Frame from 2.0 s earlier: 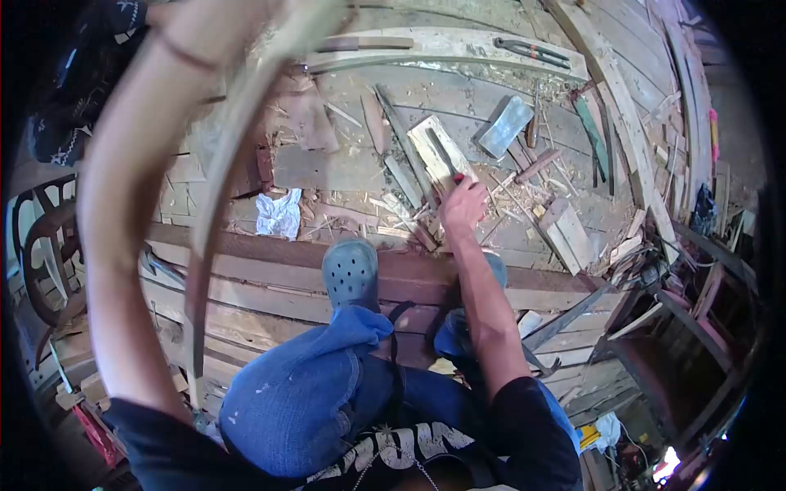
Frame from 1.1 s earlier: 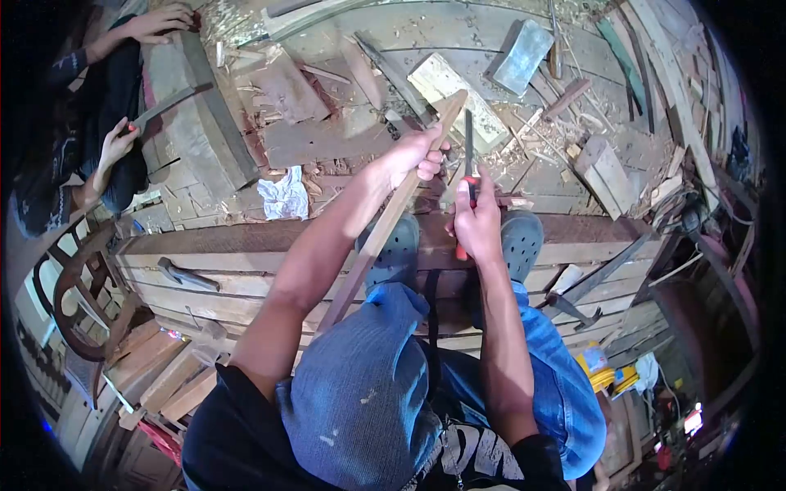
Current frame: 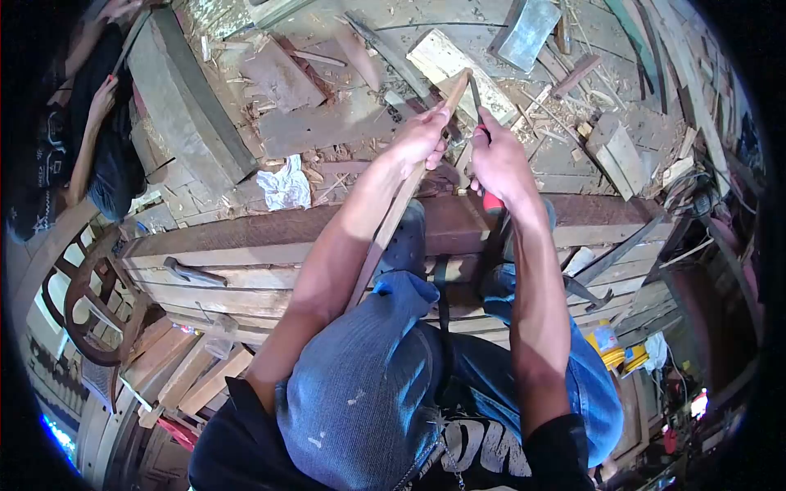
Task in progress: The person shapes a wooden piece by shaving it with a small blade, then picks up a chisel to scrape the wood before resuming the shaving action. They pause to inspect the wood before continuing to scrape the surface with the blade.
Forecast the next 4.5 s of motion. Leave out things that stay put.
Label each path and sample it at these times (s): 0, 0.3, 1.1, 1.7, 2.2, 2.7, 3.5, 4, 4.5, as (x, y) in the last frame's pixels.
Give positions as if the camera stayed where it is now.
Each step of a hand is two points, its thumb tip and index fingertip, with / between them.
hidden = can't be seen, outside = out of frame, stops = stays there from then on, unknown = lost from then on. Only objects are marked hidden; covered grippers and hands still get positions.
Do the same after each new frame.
long curved wooden strip: (407, 194) (406, 192) (406, 192) (407, 188) (449, 162) (489, 217) (519, 301) (489, 272) (476, 220)
chisel with red and black handle: (484, 137) (488, 140) (487, 143) (487, 119) (571, 121) (669, 143) (729, 232) (696, 212) (677, 209)
left hand: (449, 113)/(450, 109) (448, 113)/(451, 110) (446, 111)/(451, 109) (446, 114)/(450, 109) (463, 128)/(486, 108) (468, 246)/(511, 149) (496, 318)/(554, 210) (420, 283)/(527, 232) (423, 199)/(522, 209)
right hand: (480, 138)/(484, 121) (485, 135)/(484, 119) (483, 142)/(484, 127) (478, 112)/(479, 95) (555, 109)/(554, 95) (624, 150)/(619, 78) (691, 241)/(695, 139) (674, 211)/(667, 122) (642, 211)/(647, 138)

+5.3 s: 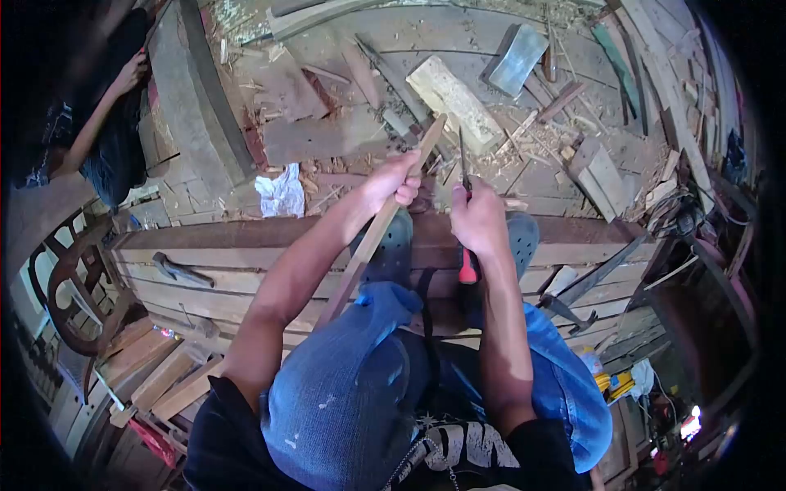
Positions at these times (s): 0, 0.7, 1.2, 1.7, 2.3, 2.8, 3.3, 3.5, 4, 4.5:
long curved wooden strip: (383, 218) (398, 212) stops
chisel with red and black handle: (467, 203) (465, 186) (464, 185) (474, 182) (465, 154) (461, 181) (473, 177) (469, 177) (479, 168) (463, 171)
left hand: (419, 151)/(426, 162) (443, 142)/(453, 162) (447, 143)/(446, 163) (447, 143)/(444, 131) (449, 136)/(451, 134) (443, 140)/(442, 130) stops
right hand: (462, 183)/(467, 184) (461, 166)/(469, 148) (460, 165)/(471, 147) (464, 162)/(472, 142) (458, 130)/(469, 129) (449, 154)/(447, 172) (460, 159)/(466, 146) (455, 153)/(463, 154) (466, 154)/(464, 139) (449, 146)/(457, 146)

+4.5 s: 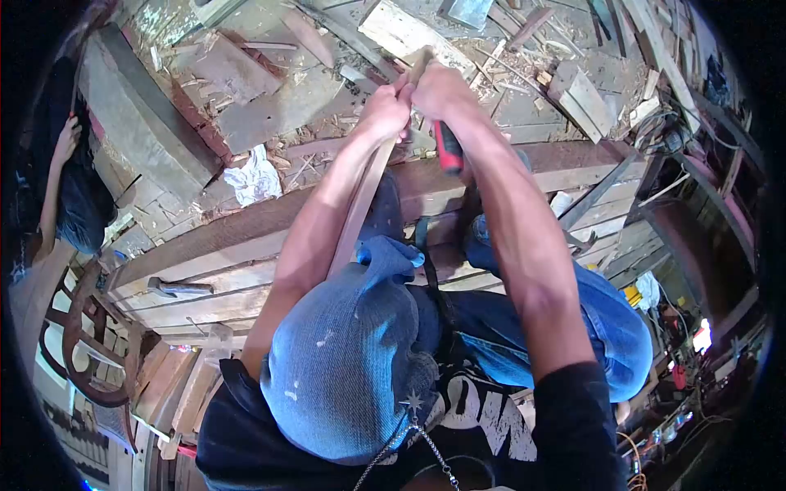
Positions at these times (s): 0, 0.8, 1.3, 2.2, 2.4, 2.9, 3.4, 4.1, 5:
chisel with red and black handle: (440, 114) (447, 125) (462, 115) (471, 109) (453, 120) (454, 119) (451, 126) (444, 111) (437, 129)
right hand: (419, 91)/(428, 89) (435, 99)/(437, 72) (445, 100)/(442, 78) (435, 81)/(434, 81) (437, 89)/(433, 68) (437, 99)/(440, 91) (436, 98)/(435, 72) (424, 87)/(431, 75) (421, 117)/(442, 88)

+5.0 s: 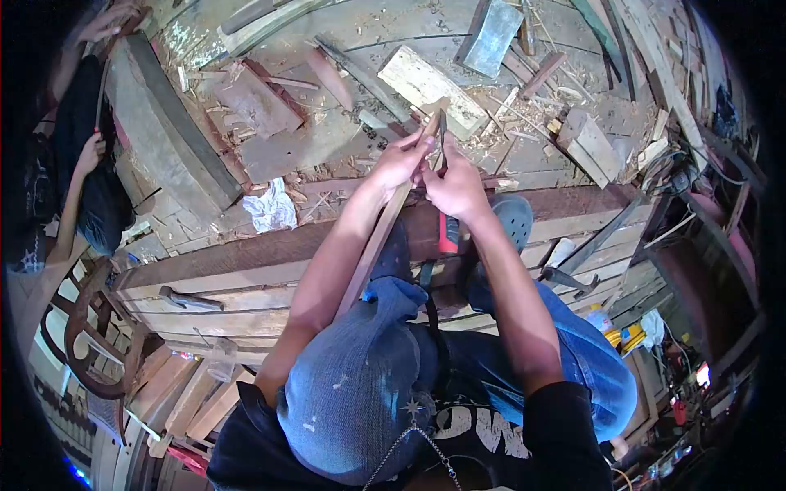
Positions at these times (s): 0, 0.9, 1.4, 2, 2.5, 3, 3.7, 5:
long curved wooden strip: (391, 210) (398, 200) (400, 191) (395, 204) (395, 204) (395, 204) (395, 204) (389, 202)
chisel with red and black handle: (446, 182) (455, 199) (454, 188) (448, 194) (457, 185) (456, 186) (464, 178) (502, 211)
left hand: (433, 141)/(431, 132) (439, 144)/(439, 141) (437, 147)/(436, 139) (435, 146)/(430, 127) (436, 149)/(431, 131) (437, 146)/(433, 130) (435, 146)/(432, 130) (425, 134)/(425, 112)
right hand: (431, 170)/(453, 140) (462, 185)/(450, 193) (459, 178)/(439, 179) (445, 202)/(459, 177) (452, 203)/(463, 195) (450, 199)/(461, 201) (465, 185)/(473, 195) (524, 241)/(486, 230)

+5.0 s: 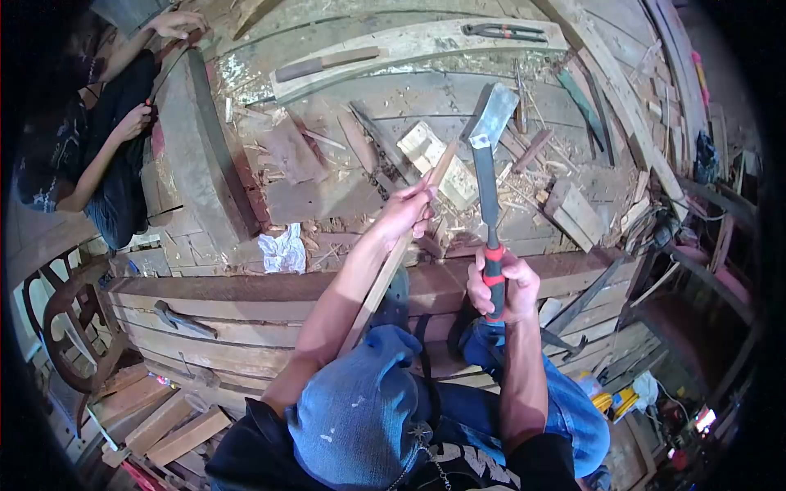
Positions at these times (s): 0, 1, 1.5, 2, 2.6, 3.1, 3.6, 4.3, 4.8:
chisel with red and black handle: (493, 245) (477, 239) (459, 248) (453, 245) (454, 239) (451, 237) (437, 235) (439, 233) (442, 220)
left hand: (434, 192)/(435, 176) (428, 172)/(433, 154) (432, 177)/(430, 156) (437, 202)/(438, 194) (436, 201)/(438, 193) (433, 200)/(431, 223) (433, 199)/(431, 215) (430, 198)/(429, 217) (441, 202)/(438, 220)
right hand: (510, 267)/(480, 262) (475, 266)/(479, 250) (467, 246)/(448, 251) (457, 236)/(444, 244) (458, 228)/(445, 237) (453, 226)/(440, 238) (432, 224)/(431, 242) (434, 220)/(438, 234) (433, 205)/(428, 224)

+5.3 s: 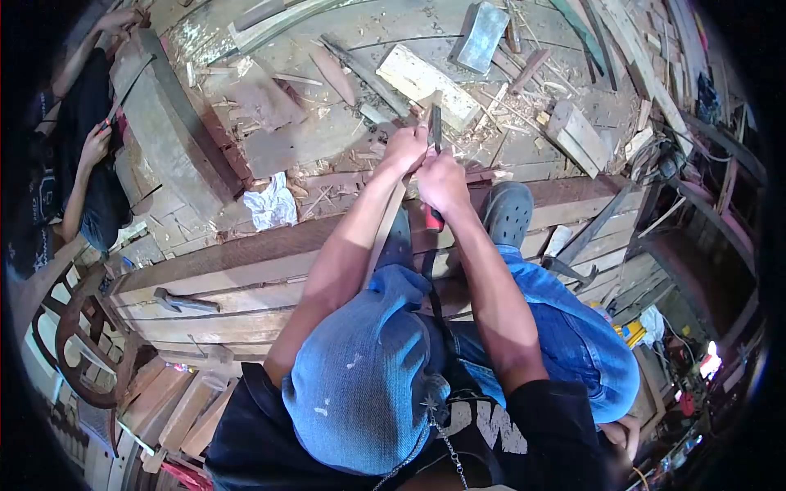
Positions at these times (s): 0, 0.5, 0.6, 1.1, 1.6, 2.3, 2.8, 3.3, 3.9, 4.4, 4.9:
chisel with red and black handle: (435, 164) (436, 148) (441, 141) (439, 167) (443, 150) (443, 142) (444, 167) (445, 143) (445, 164) (444, 149) (449, 170)
left hand: (423, 124)/(423, 143) (433, 125)/(429, 139) (436, 126)/(432, 138) (423, 125)/(424, 141) (435, 127)/(430, 144) (436, 126)/(431, 146) (429, 125)/(424, 139) (443, 135)/(431, 142) (425, 127)/(425, 154) (437, 128)/(440, 152) (435, 132)/(439, 142)
right hand: (430, 148)/(435, 165) (421, 125)/(427, 152) (424, 122)/(429, 148) (429, 152)/(437, 163) (429, 141)/(441, 146) (423, 118)/(431, 143) (439, 152)/(448, 166) (429, 132)/(432, 138) (429, 158)/(437, 171) (432, 137)/(437, 152) (434, 159)/(443, 169)

